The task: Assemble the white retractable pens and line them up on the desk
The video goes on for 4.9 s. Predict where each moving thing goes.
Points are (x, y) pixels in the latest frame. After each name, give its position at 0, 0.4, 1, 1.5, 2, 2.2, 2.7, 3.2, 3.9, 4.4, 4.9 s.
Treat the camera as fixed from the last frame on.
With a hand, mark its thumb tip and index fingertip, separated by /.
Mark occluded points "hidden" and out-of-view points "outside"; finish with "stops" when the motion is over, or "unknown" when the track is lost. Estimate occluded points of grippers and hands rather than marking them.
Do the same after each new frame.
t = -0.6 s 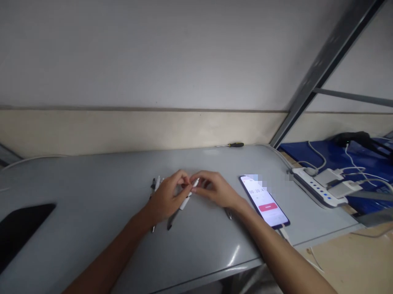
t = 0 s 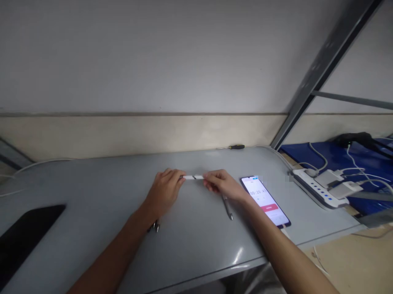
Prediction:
white retractable pen with grey grip: (193, 177) (189, 179) (191, 178) (192, 179) (192, 179) (193, 178) (194, 178) (206, 171) (194, 179) stops
left hand: (183, 179)/(186, 181) (179, 178)/(179, 188) (184, 181)/(185, 184) (185, 182)/(186, 185) (184, 182)/(186, 185) (184, 182)/(186, 185) (185, 182)/(187, 185) (180, 179)/(187, 177) (184, 182)/(187, 185) (184, 180)/(186, 182) (184, 180)/(187, 181)
right hand: (203, 176)/(206, 189) (201, 178)/(203, 187) (204, 176)/(203, 180) (203, 179)/(208, 183) (204, 179)/(204, 180) (205, 181)/(203, 178) (207, 179)/(205, 180) (221, 172)/(215, 170) (206, 180)/(201, 179) (203, 180)/(201, 176) (205, 176)/(206, 182)

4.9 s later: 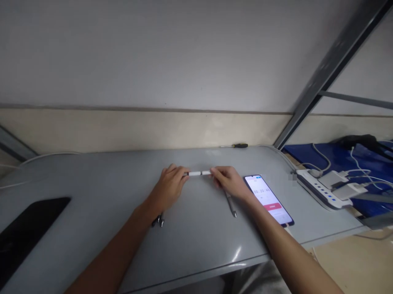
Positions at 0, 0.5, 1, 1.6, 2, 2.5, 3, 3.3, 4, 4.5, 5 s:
white retractable pen with grey grip: (196, 173) (195, 173) (194, 173) (194, 175) (196, 174) (226, 179) (227, 176) (227, 176) (224, 195) stops
left hand: (187, 176)/(190, 177) (189, 176)/(191, 177) (189, 177)/(191, 178) (187, 177)/(187, 184) (187, 177)/(187, 183) (173, 172)/(172, 176) (172, 175)/(172, 177) (171, 175)/(171, 177) (172, 177)/(171, 181) stops
right hand: (209, 172)/(209, 178) (209, 174)/(210, 176) (208, 177)/(209, 174) (207, 176)/(206, 176) (207, 171)/(208, 180) (221, 157)/(218, 154) (222, 156)/(220, 155) (222, 156)/(220, 157) (215, 178)/(215, 172) (220, 180)/(216, 171) (222, 179)/(217, 171)

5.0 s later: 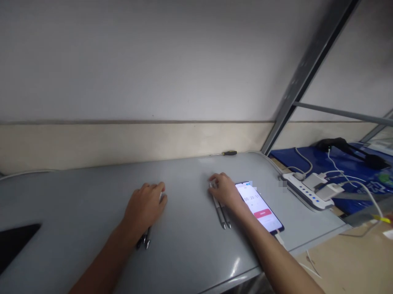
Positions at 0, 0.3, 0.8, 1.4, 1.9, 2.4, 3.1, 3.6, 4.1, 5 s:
white retractable pen with grey grip: (149, 238) (149, 238) (149, 238) (159, 218) (184, 205) (187, 190) stops
left hand: (163, 196)/(163, 196) (164, 196)/(164, 196) (163, 197)/(163, 197) (167, 202)/(173, 199) (186, 205)/(188, 200) (183, 193)/(186, 194) (174, 192)/(176, 201) (179, 190)/(179, 195) stops
right hand: (214, 190)/(210, 182) (214, 190)/(211, 182) (214, 183)/(214, 179) (208, 182)/(205, 179) (193, 196)/(190, 192) (200, 179)/(205, 191) (200, 185)/(205, 198) (199, 184)/(198, 191) (199, 186)/(200, 190) (201, 190)/(199, 189)

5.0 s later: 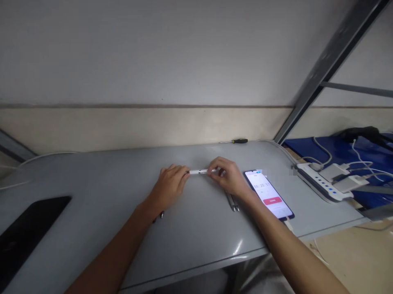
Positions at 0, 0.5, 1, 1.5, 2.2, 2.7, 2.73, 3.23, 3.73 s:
white retractable pen with grey grip: (196, 171) (197, 172) (204, 167) (200, 171) (195, 170) stops
left hand: (189, 175)/(189, 179) (189, 176)/(191, 178) (183, 172)/(189, 171) (188, 175)/(192, 175) (188, 174)/(190, 176) (187, 174)/(192, 176) (188, 174)/(192, 176) (187, 174)/(190, 177) (187, 174)/(189, 178)
right hand: (209, 174)/(207, 174) (211, 175)/(209, 175) (218, 170)/(213, 168) (212, 171)/(208, 168) (208, 173)/(206, 167) (210, 170)/(211, 176) stops

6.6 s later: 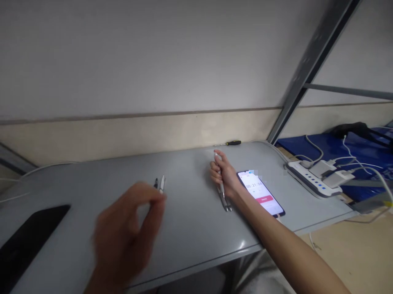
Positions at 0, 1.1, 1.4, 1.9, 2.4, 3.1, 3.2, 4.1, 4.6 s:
white retractable pen with grey grip: (228, 203) (228, 203) (228, 203) (228, 203) (221, 197) hidden hidden (216, 201) (216, 201)
white retractable pen with grey grip: (220, 178) (222, 171) (228, 191) (226, 194) (228, 201) hidden hidden (224, 203) (224, 203)
white retractable pen with grey grip: (162, 185) (162, 185) (162, 185) (162, 185) (162, 185) (167, 194) (178, 192) (187, 179) (185, 182)
right hand: (215, 156)/(216, 154) (221, 164)/(221, 165) (222, 170)/(223, 170) (217, 172)/(221, 170) (212, 180)/(215, 174) (198, 185)/(196, 172) (192, 189)/(188, 177) (199, 174)/(202, 189) (197, 179)/(200, 189)

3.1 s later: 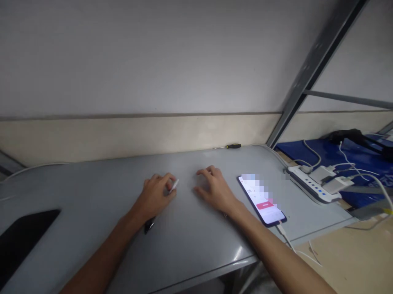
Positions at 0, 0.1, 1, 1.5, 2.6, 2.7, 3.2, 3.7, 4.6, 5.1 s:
white retractable pen with grey grip: (166, 198) (178, 196) (188, 182) (186, 186) (185, 182) (186, 181) (186, 181) (187, 181) (193, 181) (196, 178)
left hand: (174, 190)/(175, 185) (183, 191)/(183, 186) (178, 183)/(180, 183) (175, 184)/(176, 192) (179, 183)/(179, 189) (179, 183)/(179, 189) (180, 185)/(181, 189) (181, 185)/(183, 187) (180, 186)/(186, 183) (174, 182)/(180, 180)
right hand: (198, 188)/(196, 175) (192, 193)/(188, 180) (200, 178)/(203, 194) (197, 183)/(201, 193) (199, 178)/(199, 184) (200, 178)/(199, 182) (200, 180)/(200, 179) (200, 181)/(198, 181) (207, 182)/(204, 180) (212, 178)/(207, 177)

